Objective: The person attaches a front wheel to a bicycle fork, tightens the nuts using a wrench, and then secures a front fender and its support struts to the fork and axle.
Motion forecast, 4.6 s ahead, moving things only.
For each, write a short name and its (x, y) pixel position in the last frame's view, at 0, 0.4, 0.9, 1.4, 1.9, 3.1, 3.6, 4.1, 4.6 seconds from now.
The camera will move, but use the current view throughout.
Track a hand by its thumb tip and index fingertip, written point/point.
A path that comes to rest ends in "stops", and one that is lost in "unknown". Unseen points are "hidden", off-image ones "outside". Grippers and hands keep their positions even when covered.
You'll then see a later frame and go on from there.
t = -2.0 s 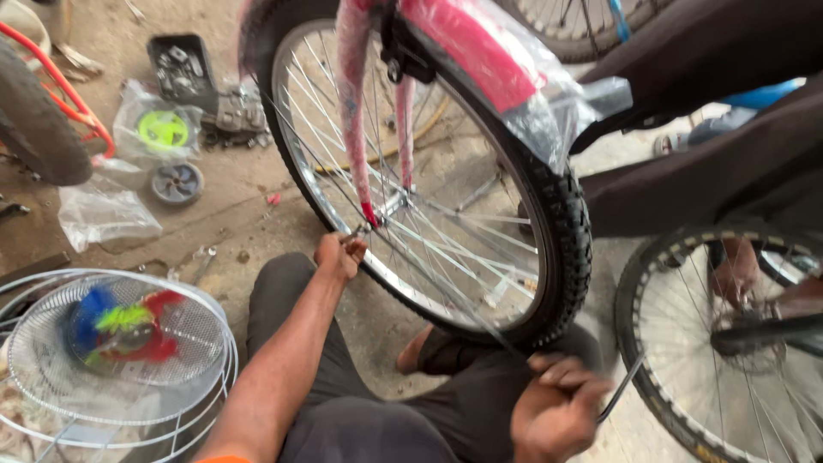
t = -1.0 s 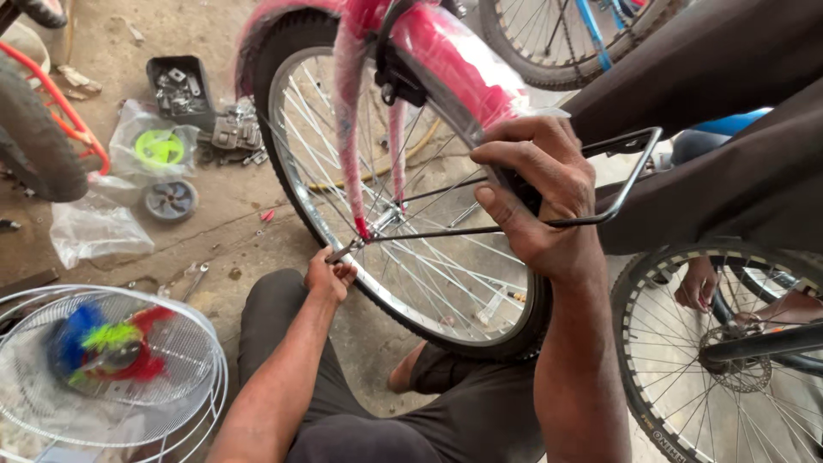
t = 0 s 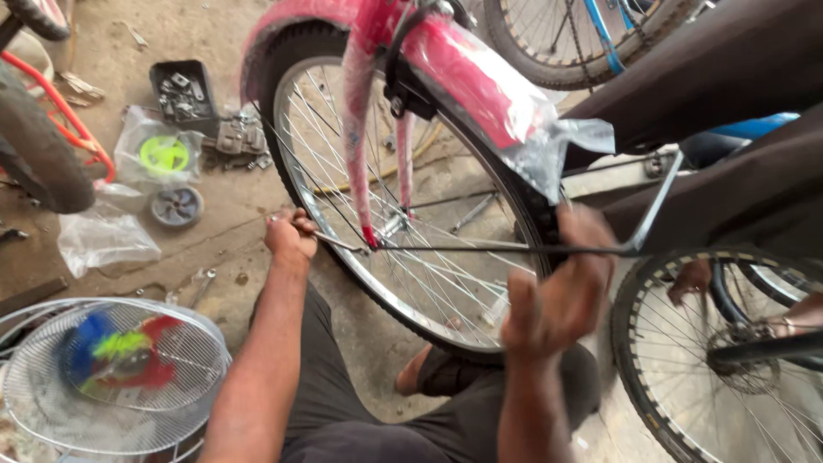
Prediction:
pink bicycle with front wheel and fender: (405, 186) (405, 186) (405, 186) (405, 186) (418, 183) (415, 163) (422, 170) (425, 169) (409, 156)
black U-shaped support strut: (527, 247) (534, 238) (534, 238) (534, 238) (544, 238) (528, 191) (530, 172) (545, 174) (538, 185)
silver offset ring wrench: (328, 239) (314, 265) (436, 327) (368, 269) (379, 266) (381, 267) (373, 264) (384, 253) (388, 257)
left hand: (289, 209)/(284, 210) (267, 208)/(276, 216) (390, 309)/(376, 315) (481, 211)/(455, 154) (487, 213)/(466, 199) (471, 194)/(458, 198) (475, 183)/(470, 189) (490, 181)/(479, 189) (482, 191)/(466, 182)
right hand: (527, 274)/(571, 235) (351, 365)/(355, 334) (443, 328)/(431, 308) (374, 298)/(376, 289) (375, 275)/(382, 284) (371, 278)/(371, 266) (353, 276)/(361, 267) (379, 264)/(382, 263) (383, 261)/(394, 268)

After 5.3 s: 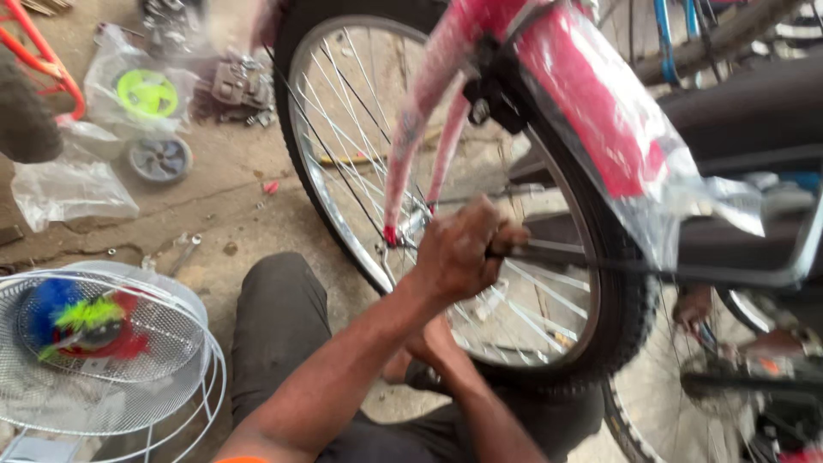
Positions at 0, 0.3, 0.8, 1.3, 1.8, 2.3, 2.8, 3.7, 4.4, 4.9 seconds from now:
pink bicycle with front wheel and fender: (460, 174) (468, 152) (471, 203) (462, 189) (460, 155) (470, 163) (453, 183) (484, 197) (499, 219) (541, 242)
black U-shaped support strut: (611, 265) (608, 257) (600, 229) (611, 222) (605, 242) (585, 196) (566, 151) (516, 140) (509, 135) (534, 173)
silver offset ring wrench: (390, 274) (391, 266) (389, 266) (398, 260) (390, 266) (384, 248) (378, 229) (372, 263) (384, 271) (376, 358)
left hand: (522, 223)/(501, 218) (525, 217)/(502, 207) (514, 222)/(498, 221) (526, 216)/(504, 217) (517, 206)/(500, 206) (519, 185)/(517, 174) (499, 172)/(472, 185) (495, 169)/(475, 172) (485, 157)/(473, 166) (520, 187)/(488, 180)
right hand: (385, 313)/(394, 295) (379, 303)/(387, 294) (363, 264)/(370, 263) (395, 279)/(403, 279) (386, 302)/(393, 293) (357, 282)/(367, 264) (367, 284)/(373, 273) (369, 269)/(368, 273) (379, 290)/(378, 266) (392, 365)/(383, 362)

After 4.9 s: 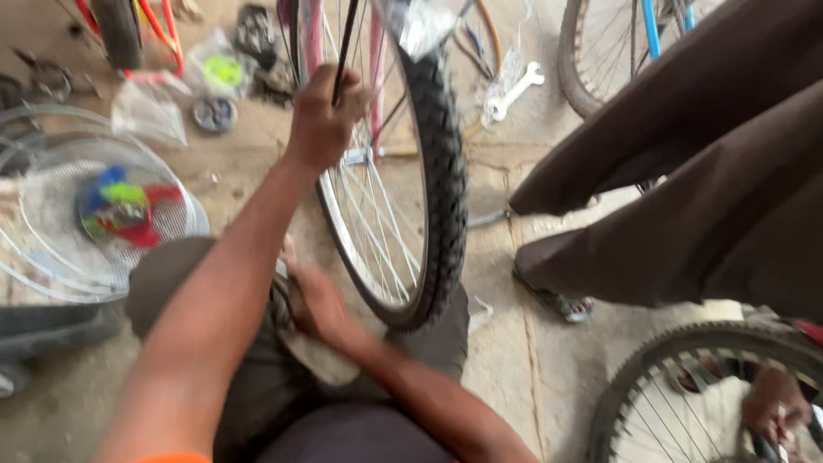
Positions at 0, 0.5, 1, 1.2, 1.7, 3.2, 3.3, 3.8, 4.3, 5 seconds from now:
pink bicycle with front wheel and fender: (379, 129) (387, 128) (383, 127) (380, 94) (371, 119) stops
black U-shaped support strut: (347, 45) (358, 20) (368, 1) stops
silver offset ring wrench: (283, 270) (521, 249) (481, 151) (465, 111) (407, 97) (382, 136) (388, 149) (389, 201) (390, 135) (385, 143)
left hand: (364, 81)/(358, 89) (350, 69)/(360, 63) (332, 67)/outside (447, 227)/(387, 130) (415, 221)/(349, 133) (412, 212)/(345, 113) (413, 212)/(344, 115) (411, 214)/(346, 128) (416, 213)/(351, 125) (416, 209)/(351, 120)
right hand: (295, 283)/(291, 280) (489, 280)/(485, 267) (404, 249)/(394, 239) (436, 132)/(421, 114) (377, 108)/(373, 130) (374, 148)/(375, 153) (379, 155)/(378, 162) (385, 210)/(390, 198) (378, 144)/(373, 138) (368, 156)/(366, 158)

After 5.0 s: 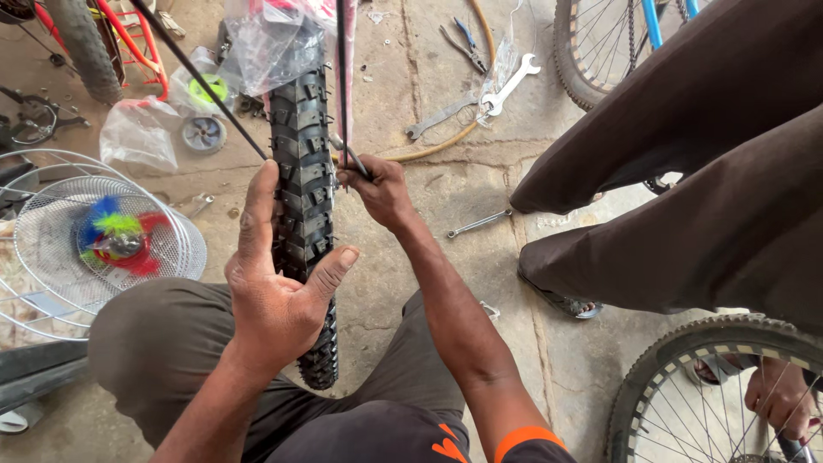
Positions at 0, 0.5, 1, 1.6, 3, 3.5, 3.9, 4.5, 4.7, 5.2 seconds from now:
pink bicycle with front wheel and fender: (302, 154) (301, 160) (290, 151) (291, 148) (305, 138) (282, 148) (288, 143) (291, 164) (302, 164) (306, 161)
black U-shaped support strut: (270, 58) (270, 58) (270, 58) (270, 58) (270, 58) (270, 58) (270, 58) (235, 65) (249, 75) (259, 54)
silver offset ring wrench: (355, 159) (365, 167) (370, 237) (349, 209) (380, 134) (357, 117) (357, 197) (355, 206) (363, 119) (358, 155)
left hand: (351, 251)/(266, 164) (352, 255)/(264, 165) (336, 259)/(252, 174) (338, 266)/(248, 181) (351, 270)/(268, 185) (316, 273)/(232, 176) (214, 165)/(219, 138) (173, 44)/(177, 60) (164, 50)/(178, 57) (159, 49)/(176, 56)
right hand: (339, 173)/(338, 175) (364, 174)/(362, 168) (360, 225)/(365, 202) (393, 260)/(394, 257) (381, 125)/(371, 137) (367, 122)/(360, 117) (373, 216)/(359, 219) (362, 220)/(348, 225) (379, 137)/(368, 131) (368, 154)/(356, 155)

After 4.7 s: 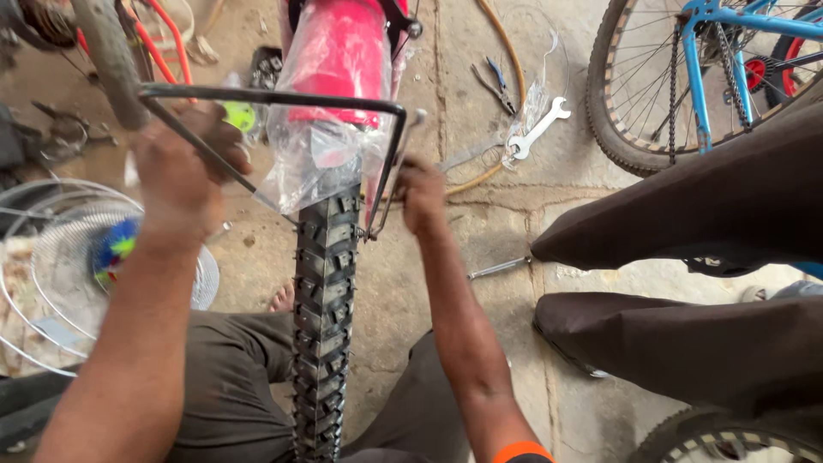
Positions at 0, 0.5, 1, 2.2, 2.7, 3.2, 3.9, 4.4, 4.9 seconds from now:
pink bicycle with front wheel and fender: (332, 219) (336, 215) (336, 214) (335, 216) (338, 216) (334, 212) (335, 225) (296, 257) (281, 241)
black U-shaped support strut: (293, 141) (306, 120) (304, 121) (307, 116) (313, 114) (300, 113) (273, 212) (273, 212) (272, 153)
silver offset ring wrench: (399, 174) (386, 202) (396, 247) (388, 201) (393, 234) (388, 279) (403, 250) (445, 303) (445, 303)
left hand: (205, 99)/(217, 104) (199, 97)/(215, 102) (197, 106)/(213, 105) (165, 98)/(186, 106) (169, 97)/(187, 105) (163, 95)/(180, 101) (364, 406)/(279, 355) (259, 391)/(188, 297) (343, 299)/(334, 285)
right hand: (405, 177)/(395, 171) (391, 189)/(378, 190) (390, 237)/(377, 233) (409, 179)/(381, 195) (404, 208)/(378, 225) (382, 245)/(377, 231) (395, 254)/(400, 245) (379, 211)/(374, 227) (357, 226)/(358, 222)

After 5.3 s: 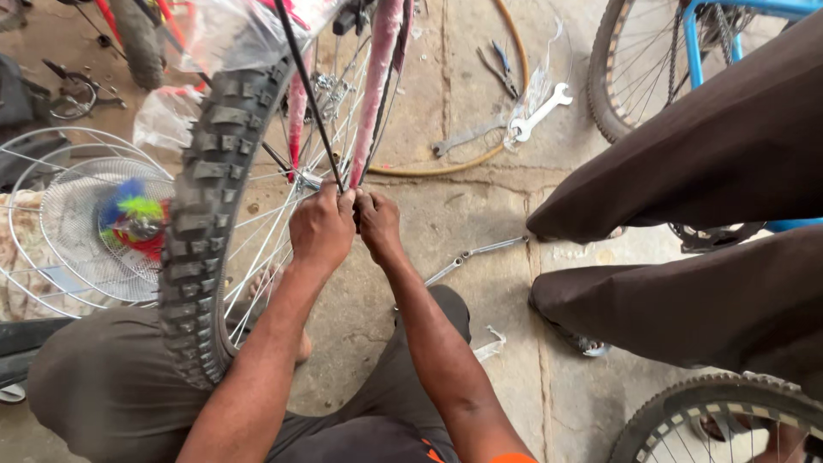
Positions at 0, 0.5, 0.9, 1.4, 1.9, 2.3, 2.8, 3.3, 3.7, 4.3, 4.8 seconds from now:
black U-shaped support strut: (264, 77) (253, 71) (252, 71) (253, 70) (256, 71) (251, 66) (251, 69) (259, 76) (252, 63) (221, 52) (276, 91)
left hand: (351, 194)/(335, 182) (347, 197)/(337, 198) (346, 200)/(339, 198) (346, 201)/(338, 196) (350, 200)/(340, 199) (352, 196)/(345, 200) (362, 189)/(352, 189) (360, 194)/(351, 192) (359, 183)/(333, 159) (355, 179)/(340, 153) (365, 183)/(351, 158)
right hand: (358, 194)/(354, 212) (357, 204)/(356, 200) (355, 201)/(357, 197) (361, 203)/(360, 206) (400, 180)/(392, 182) (361, 177)/(362, 178) (365, 180)/(353, 181) (366, 179)/(356, 176) (430, 171)/(417, 175) (409, 126)/(393, 128) (376, 239)/(374, 230)

